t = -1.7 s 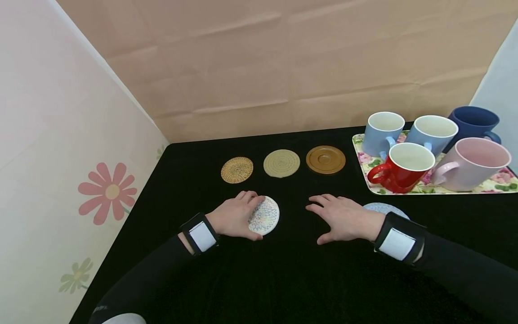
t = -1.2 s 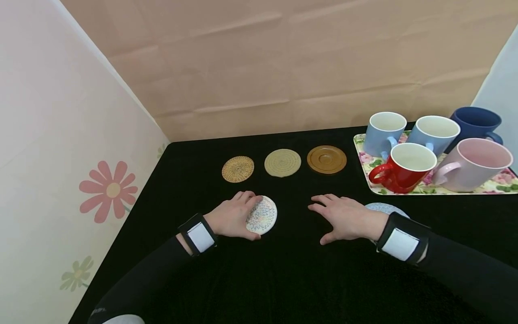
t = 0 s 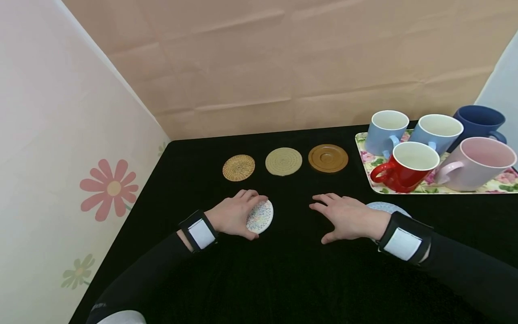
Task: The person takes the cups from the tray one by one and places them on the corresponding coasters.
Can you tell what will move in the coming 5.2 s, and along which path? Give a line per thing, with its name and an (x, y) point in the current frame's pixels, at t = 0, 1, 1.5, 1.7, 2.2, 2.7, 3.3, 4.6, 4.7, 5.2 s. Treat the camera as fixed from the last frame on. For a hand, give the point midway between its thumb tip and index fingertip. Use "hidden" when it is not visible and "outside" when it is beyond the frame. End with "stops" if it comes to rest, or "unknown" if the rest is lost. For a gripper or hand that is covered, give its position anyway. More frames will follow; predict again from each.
white speckled woven coaster: (255, 215) (245, 215) (237, 212) (235, 213) (235, 213) (234, 209) stops
light blue woven coaster: (388, 218) (388, 218) (388, 218) (388, 218) (388, 218) (388, 218) (388, 218) (383, 223) (382, 223) (371, 221)
left hand: (267, 219) (256, 219) (248, 216) (247, 215) (247, 216) (250, 210) (305, 207) (341, 221) (337, 220) (324, 217)

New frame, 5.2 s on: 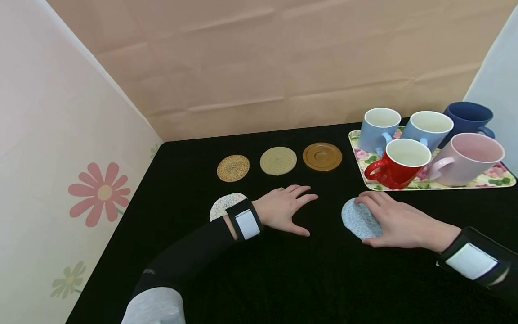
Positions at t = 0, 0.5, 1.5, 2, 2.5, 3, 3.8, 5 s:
light blue woven coaster: (366, 219) (356, 216) (340, 211) (332, 210) (324, 209) (314, 208) (301, 207) (286, 207)
left hand: (319, 216) (305, 212) (292, 208) (282, 206) (270, 201) unknown
right hand: (364, 225) (354, 222) (338, 217) (330, 216) (321, 215) (312, 213) (299, 212) (283, 211)

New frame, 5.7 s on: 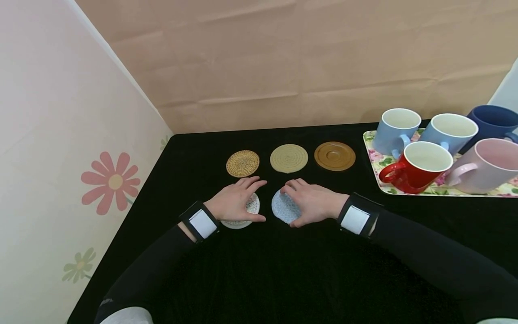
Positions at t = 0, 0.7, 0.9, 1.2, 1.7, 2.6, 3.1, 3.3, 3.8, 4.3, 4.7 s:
red mug with white interior: (422, 167) (422, 167) (422, 167) (422, 167) (422, 167) (422, 167) (422, 167) (423, 168) (420, 168) (419, 168) (409, 168)
left hand: (269, 200) (268, 199) (270, 198) (275, 196) (305, 199) (393, 171) (406, 167) (410, 170) (405, 175) (402, 175) (391, 178)
right hand: (289, 210) (288, 211) (289, 209) (301, 201) (344, 199) (436, 202) stops

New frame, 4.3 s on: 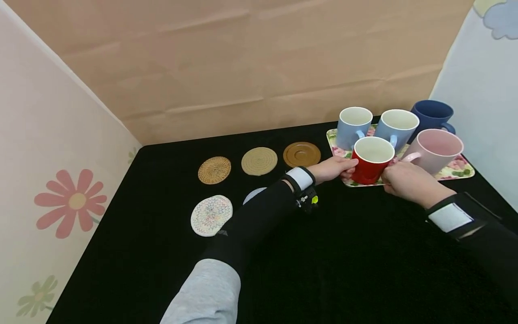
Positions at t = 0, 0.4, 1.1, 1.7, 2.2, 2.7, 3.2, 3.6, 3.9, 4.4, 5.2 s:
red mug with white interior: (372, 160) (363, 161) (318, 166) (266, 164) (231, 161) (210, 159) (204, 159) stops
left hand: (359, 168) (349, 172) (302, 176) (255, 178) (223, 175) (206, 171) (202, 169) (206, 168) stops

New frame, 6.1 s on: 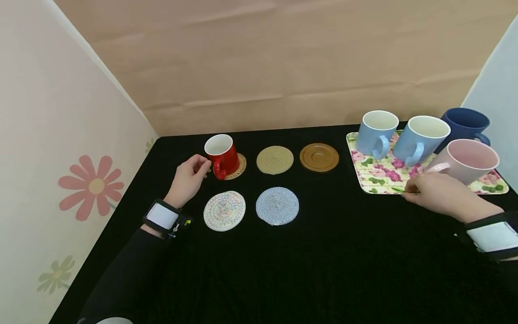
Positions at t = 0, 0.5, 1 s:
left hand: (213, 164) (242, 180) unknown
right hand: (413, 197) (397, 153) unknown

